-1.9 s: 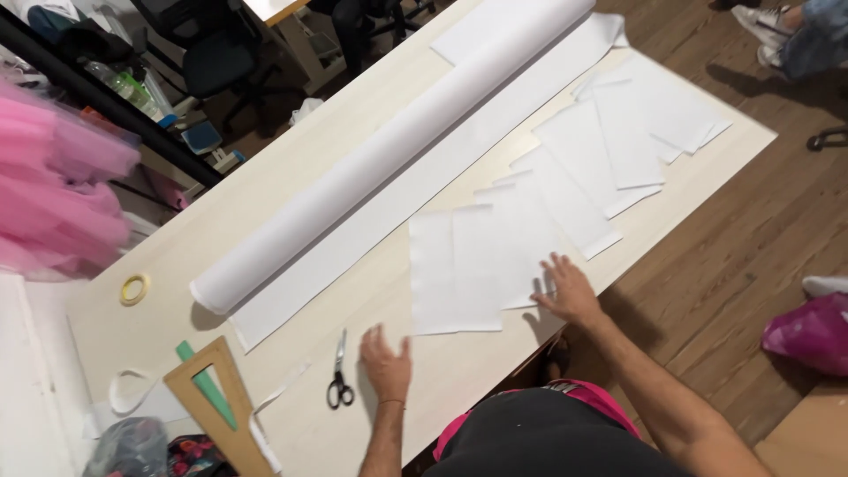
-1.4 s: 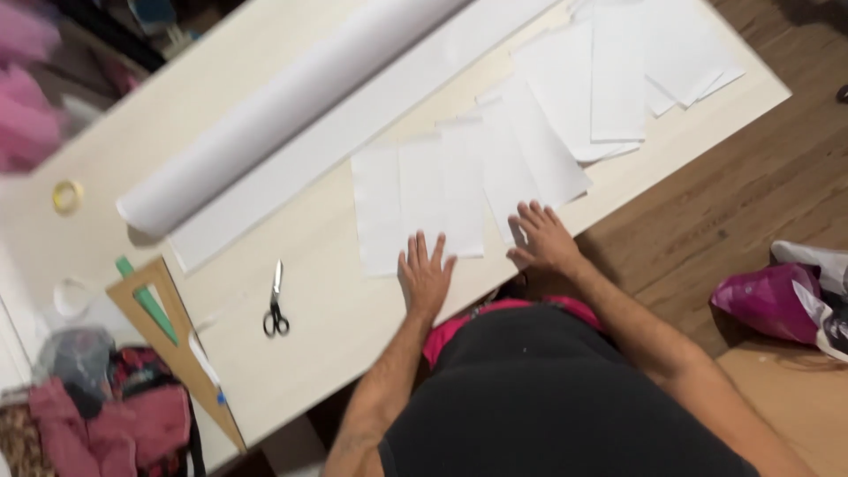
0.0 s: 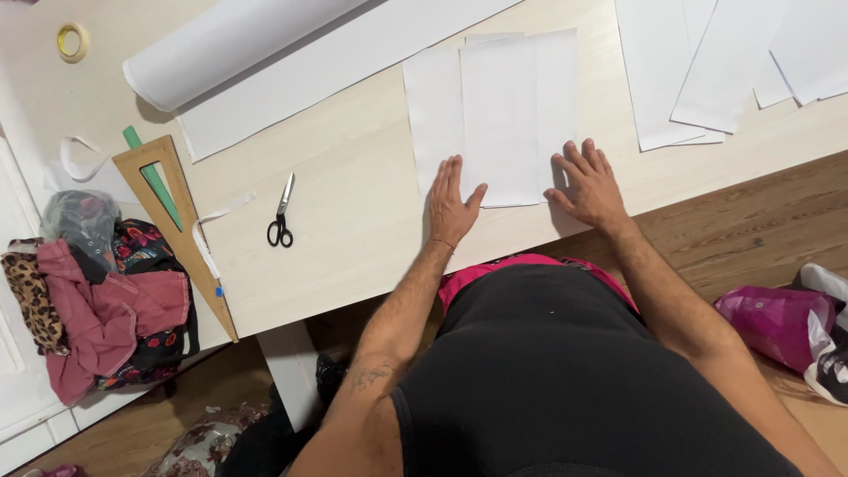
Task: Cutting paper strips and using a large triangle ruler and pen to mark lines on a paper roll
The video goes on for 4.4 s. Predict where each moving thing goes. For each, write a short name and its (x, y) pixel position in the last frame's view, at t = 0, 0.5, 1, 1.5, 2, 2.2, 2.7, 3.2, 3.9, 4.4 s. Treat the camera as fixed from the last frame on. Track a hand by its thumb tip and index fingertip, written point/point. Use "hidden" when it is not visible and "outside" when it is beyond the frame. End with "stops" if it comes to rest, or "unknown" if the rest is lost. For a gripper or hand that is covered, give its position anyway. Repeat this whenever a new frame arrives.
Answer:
small stack of white paper strips: (498, 122) (506, 124) (508, 123) (508, 121) (519, 132) stops
stack of white paper strips: (726, 64) (726, 64) (726, 64) (726, 64) (726, 64) (726, 64) (744, 22) (737, 30) (713, 54) (680, 110)
left hand: (486, 187)/(459, 158) (506, 198)/(508, 172) (504, 175)/(477, 145) (509, 138)/(474, 130) (604, 153)/(574, 132) (652, 110)/(608, 104) (726, 44)/(674, 48) (767, 47)/(704, 54) (719, 69)/(679, 69) (686, 113)/(637, 119)
right hand: (546, 193)/(554, 156) (537, 193)/(543, 150) (525, 195)/(527, 156) (524, 209)/(534, 169) (729, 117)/(773, 101) (821, 48)/outside (783, 50)/(814, 9) (768, 36)/(770, 25) (776, 53)/(763, 53) (722, 111)/(703, 126)

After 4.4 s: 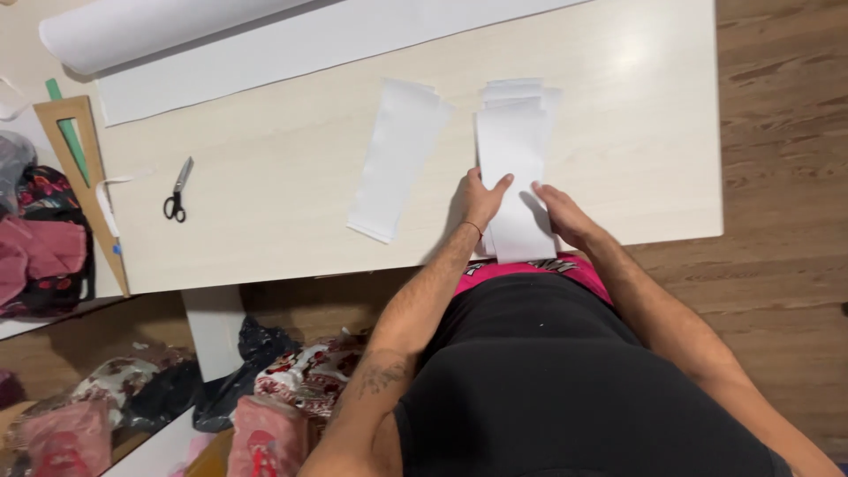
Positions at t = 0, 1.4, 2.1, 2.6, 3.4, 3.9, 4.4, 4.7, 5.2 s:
stack of white paper strips: (515, 170) (397, 160) (352, 164) (357, 164) (392, 196) (364, 146) (372, 150) (384, 148) (409, 168)
left hand: (510, 175)/(482, 169) (389, 175)/(376, 164) (344, 176)/(328, 159) (348, 176)/(337, 158) (373, 217)/(371, 188) (358, 161)/(357, 158) (316, 144)/(309, 122) (340, 157)/(335, 144) (351, 164)/(350, 149)
right hand: (535, 181)/(537, 188) (384, 197)/(404, 192) (508, 184)/(558, 188) (500, 182)/(550, 166) (387, 186)/(406, 183) (341, 195)/(353, 178) (416, 190)/(424, 180) (433, 190)/(433, 180) (454, 206)/(465, 193)

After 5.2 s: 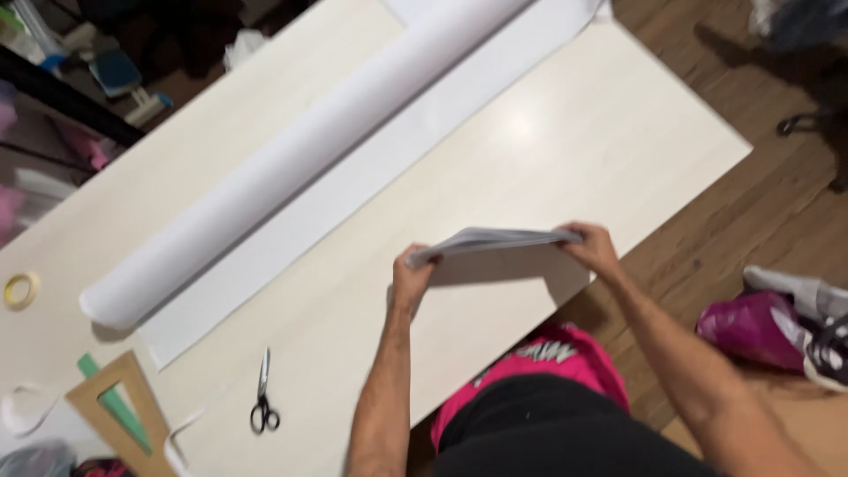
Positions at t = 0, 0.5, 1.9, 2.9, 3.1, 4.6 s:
stack of white paper strips: (493, 240) (483, 228) (464, 235) (542, 209) (530, 238) (472, 269)
left hand: (444, 263)/(435, 251) (441, 243)/(429, 239) (426, 268)/(420, 260) (509, 308)/(495, 286) (475, 307)/(463, 269) (413, 274)/(413, 266)
right hand: (554, 245)/(554, 231) (525, 234)/(531, 224) (517, 257)/(514, 245) (532, 204)/(535, 190) (526, 227)/(525, 213) (535, 272)/(533, 266)

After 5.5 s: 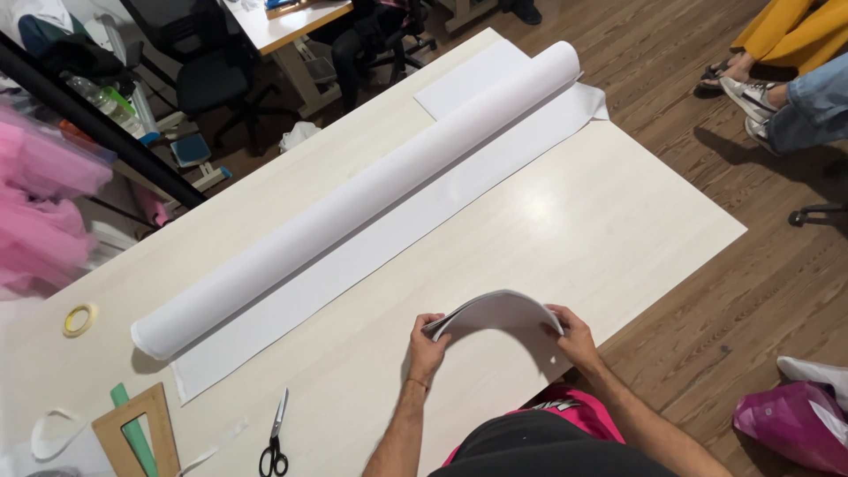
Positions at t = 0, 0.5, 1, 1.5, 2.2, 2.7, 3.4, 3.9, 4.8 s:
stack of white paper strips: (496, 310) (494, 348) (493, 347) (481, 311) (484, 313) (499, 333) (559, 300) (524, 317) (537, 319)
left hand: (451, 335)/(438, 320) (440, 346)/(428, 339) (446, 345)/(427, 348) (434, 330)/(426, 324) (446, 348)/(436, 348) (444, 361)/(445, 360) (535, 411)/(533, 371) (533, 227)/(513, 192) (551, 249)/(534, 206)
right hand: (539, 328)/(543, 307) (531, 340)/(541, 342) (532, 333)/(540, 324) (528, 315)/(525, 308) (527, 334)/(532, 327) (557, 329)/(554, 316) (588, 284)/(536, 251) (540, 295)/(477, 304) (554, 291)/(493, 291)

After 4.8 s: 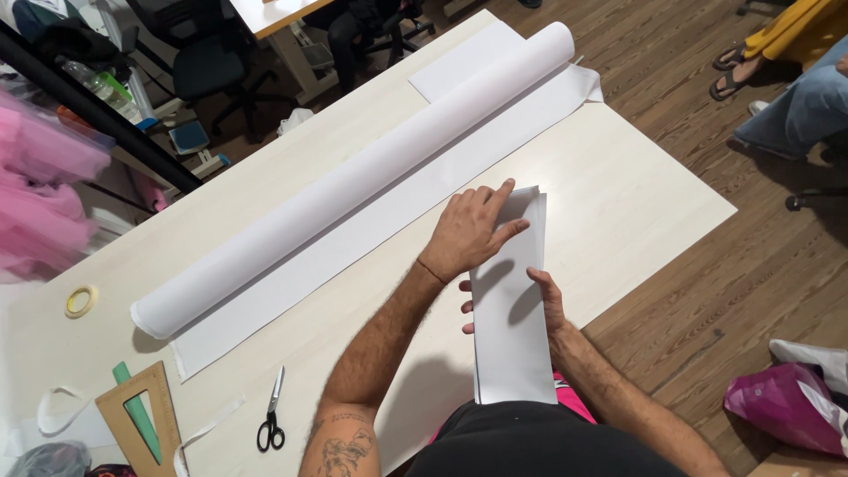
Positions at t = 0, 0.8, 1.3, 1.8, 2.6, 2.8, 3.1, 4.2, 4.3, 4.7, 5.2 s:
stack of white paper strips: (511, 294) (509, 293) (507, 290) (500, 285) (466, 207) (472, 185) (515, 241) (332, 116) (321, 109) (318, 141) (319, 156)
left hand: (526, 225)/(511, 183) (528, 199)/(501, 181) (531, 201)/(491, 202) (528, 175)/(493, 185) (452, 107)/(418, 123) (422, 101)/(398, 127) (447, 210)/(445, 202) unknown
right hand: (527, 266)/(471, 268) (532, 262)/(462, 278) (537, 259)/(457, 279) (521, 253)/(448, 278) (525, 281)/(498, 265) (535, 237)/(531, 222) (584, 247)/(581, 241) (550, 205)/(561, 186) (548, 210)/(560, 189) stops

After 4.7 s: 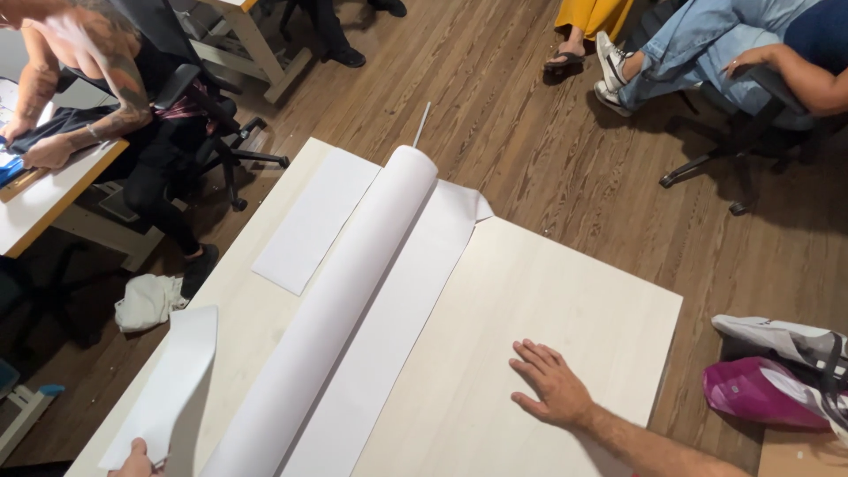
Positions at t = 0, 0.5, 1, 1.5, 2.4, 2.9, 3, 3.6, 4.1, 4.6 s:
stack of white paper strips: (170, 387) (180, 407) (174, 404) stops
large white paper roll: (310, 331) (310, 331) (310, 331) (310, 331) (310, 331) (310, 331) (310, 331) (310, 331) (278, 396) (311, 407)
left hand: (149, 449)/(134, 447) (139, 445)/(101, 472) outside outside outside outside outside outside outside outside
right hand: (513, 396)/(512, 361) (515, 394)/(513, 360) (386, 402)/(378, 353) (405, 437)/(394, 373) outside outside outside outside (408, 406)/(376, 398) (436, 428)/(407, 416)

